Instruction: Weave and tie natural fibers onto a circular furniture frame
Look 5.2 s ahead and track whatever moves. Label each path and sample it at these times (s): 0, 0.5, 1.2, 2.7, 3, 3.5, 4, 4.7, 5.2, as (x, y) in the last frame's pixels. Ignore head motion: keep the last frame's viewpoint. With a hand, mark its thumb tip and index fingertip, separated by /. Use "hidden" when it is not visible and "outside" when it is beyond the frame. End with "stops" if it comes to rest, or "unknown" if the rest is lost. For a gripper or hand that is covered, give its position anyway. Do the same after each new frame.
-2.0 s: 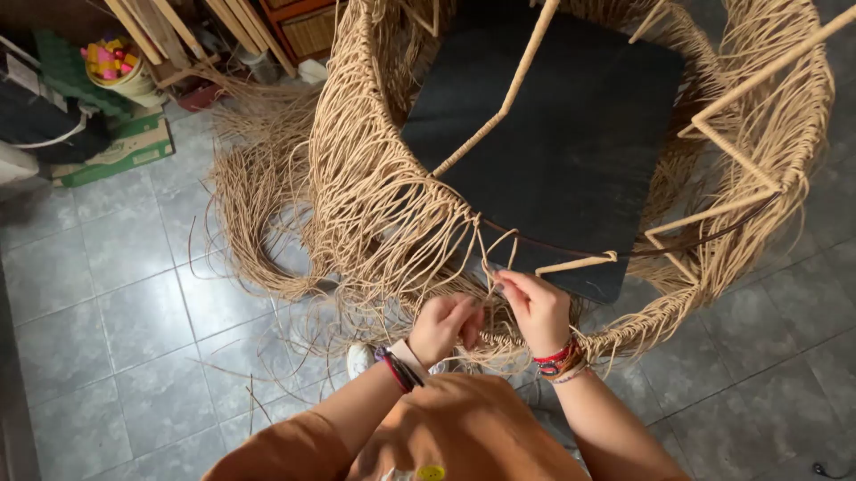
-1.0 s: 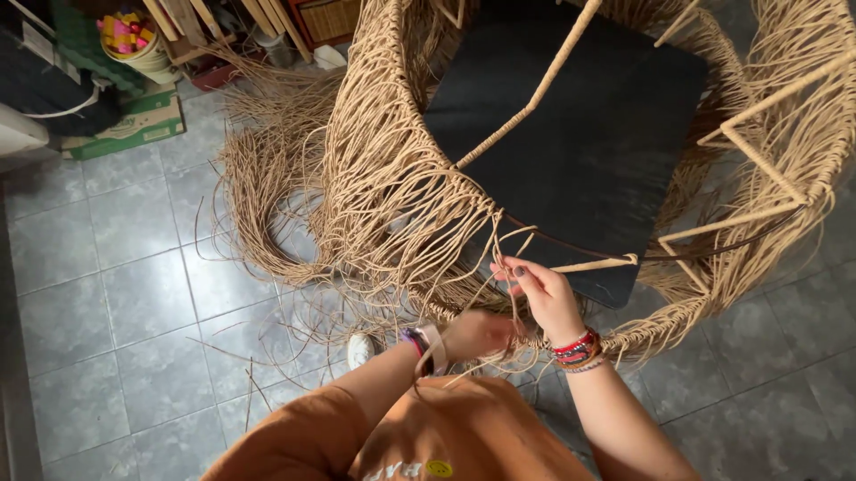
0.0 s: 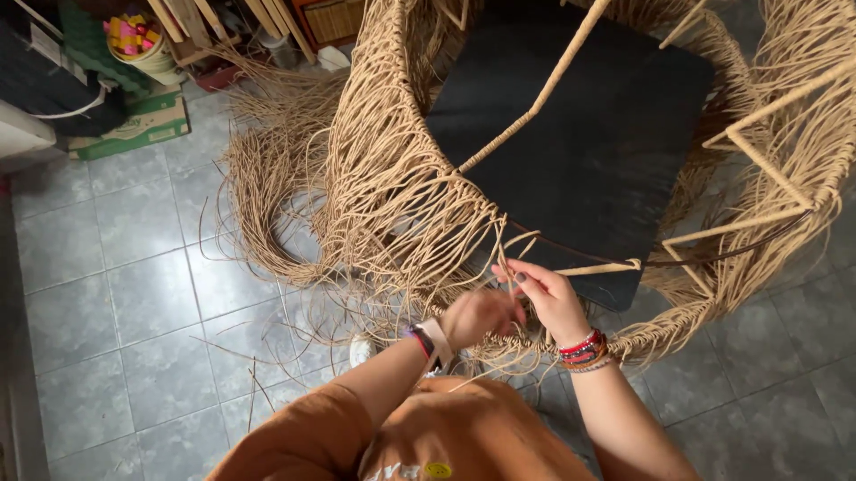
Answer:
tan fiber strand: (507, 274) (504, 278) (500, 263) (526, 228) (510, 214) (514, 217) (492, 264) (442, 236) hidden
left hand: (510, 334)/(517, 337) (498, 335)/(504, 342) (505, 277)/(505, 291) (527, 186)/(514, 191) (521, 161)/(505, 167) (511, 151)/(498, 158) (491, 296)/(496, 308) (411, 274)/(419, 243) (436, 348)/(455, 339)
right hand: (513, 273)/(502, 256) (514, 277)/(504, 262) (499, 279)/(493, 260) (526, 266)/(515, 260) (516, 285)/(506, 283) (519, 290)/(506, 290) (519, 282)/(520, 281) (501, 214)/(501, 210) (511, 384)/(530, 353)

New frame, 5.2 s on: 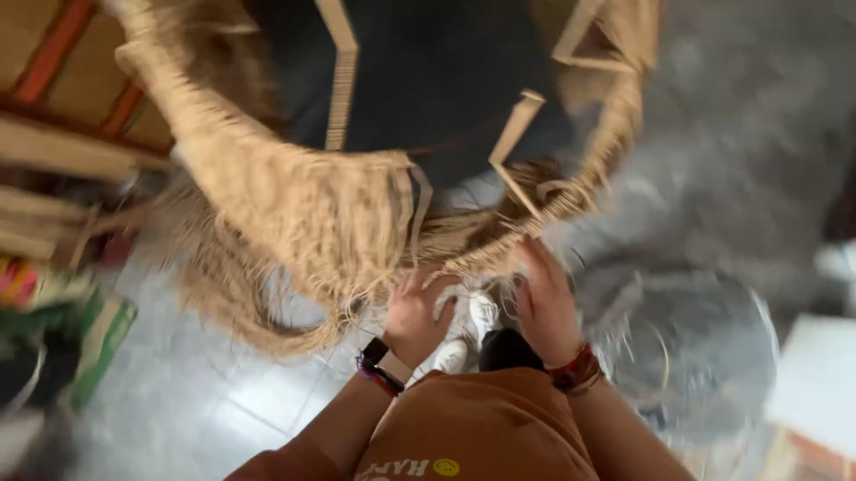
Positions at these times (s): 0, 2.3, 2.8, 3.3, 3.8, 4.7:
left hand: (452, 304)/(459, 285) outside outside outside outside outside
right hand: (524, 279)/(516, 245) outside outside outside outside outside

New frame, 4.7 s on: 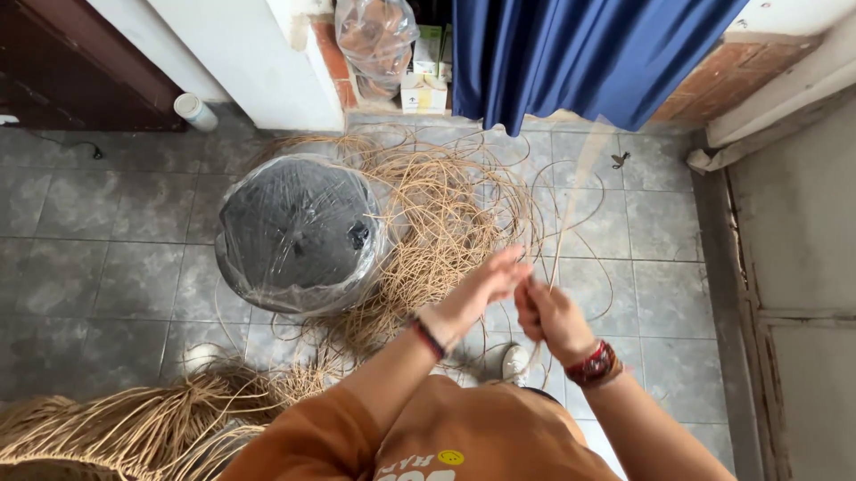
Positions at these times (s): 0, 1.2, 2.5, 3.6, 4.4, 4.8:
tan fiber strand: (548, 281) (509, 302) (568, 243) outside outside outside
left hand: (515, 269)/(530, 253) (501, 238)/(526, 228) (334, 299)/(328, 283) outside outside outside
right hand: (533, 274)/(522, 303) (506, 347)/(504, 364) (587, 255)/(581, 259) outside outside outside

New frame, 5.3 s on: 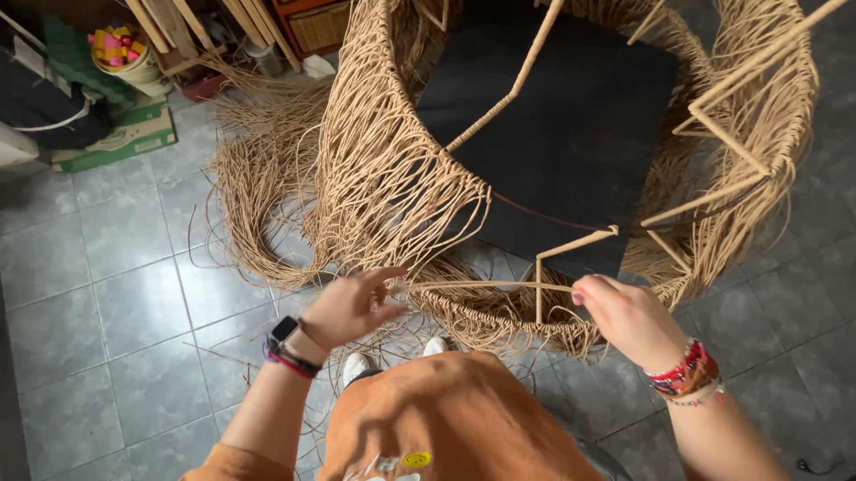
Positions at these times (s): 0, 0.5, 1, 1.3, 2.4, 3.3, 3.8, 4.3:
tan fiber strand: (488, 285) (516, 179) (530, 241) (541, 235) (511, 241) (507, 246) (504, 246) (506, 257)
left hand: (403, 306)/(410, 276) (510, 262)/(517, 218) (523, 293)/(516, 290) (526, 247)/(531, 246) (512, 276)/(513, 274) (511, 300)/(510, 316) (506, 299)/(511, 306) (484, 321)/(489, 323)
right hand: (585, 299)/(576, 299) (549, 186)/(543, 183) (537, 268)/(521, 250) (538, 271)/(538, 268) (523, 247)/(516, 243) (520, 254)/(507, 236) (513, 254)/(501, 235) (513, 251)/(500, 234)

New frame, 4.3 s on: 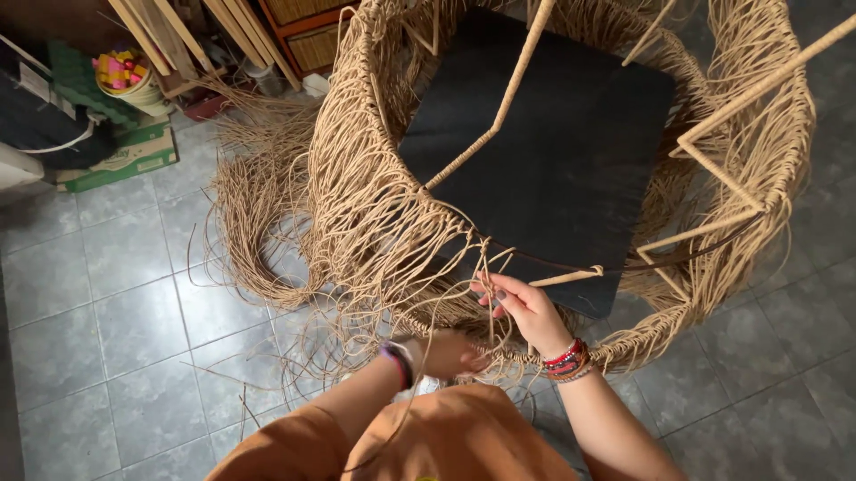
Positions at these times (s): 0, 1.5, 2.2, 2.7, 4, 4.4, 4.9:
tan fiber strand: (488, 294) (473, 283) (484, 259) (494, 249) (456, 255) (421, 262) hidden
left hand: (469, 357)/(473, 359) (461, 333)/(458, 344) (470, 225)/(483, 240) (470, 161)/(467, 183) (467, 295)/(462, 302) (373, 321)/(369, 293) (449, 469)/(470, 474)
right hand: (493, 292)/(480, 273) (477, 285)/(468, 269) (500, 281)/(485, 274) (499, 291)/(485, 300) (477, 238)/(481, 226) (473, 241)/(480, 219) outside/(490, 466)

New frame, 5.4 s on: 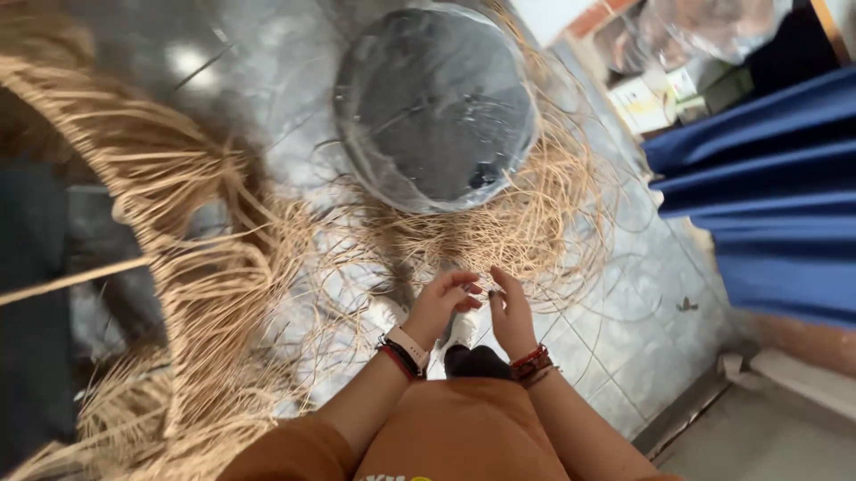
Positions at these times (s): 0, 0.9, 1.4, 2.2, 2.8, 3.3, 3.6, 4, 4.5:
tan fiber strand: hidden (529, 281) (678, 347) (688, 461) (702, 412) (814, 452) (695, 411) (713, 415) (688, 387)
left hand: (464, 289)/(476, 275) (519, 270)/(535, 288) (656, 356)/(680, 351) (642, 317)/(642, 326) (633, 351)/(633, 369) (796, 357)/(789, 367) (708, 477)/(700, 473) (685, 298)/(688, 312) (696, 433)/(690, 425)
right hand: (492, 293)/(491, 267) (540, 282)/(541, 294) (672, 374)/(650, 367) outside/(661, 473) (693, 411)/(670, 389) (765, 450)/(728, 427) (683, 343)/(664, 333) outside/(739, 456) (692, 353)/(670, 339)

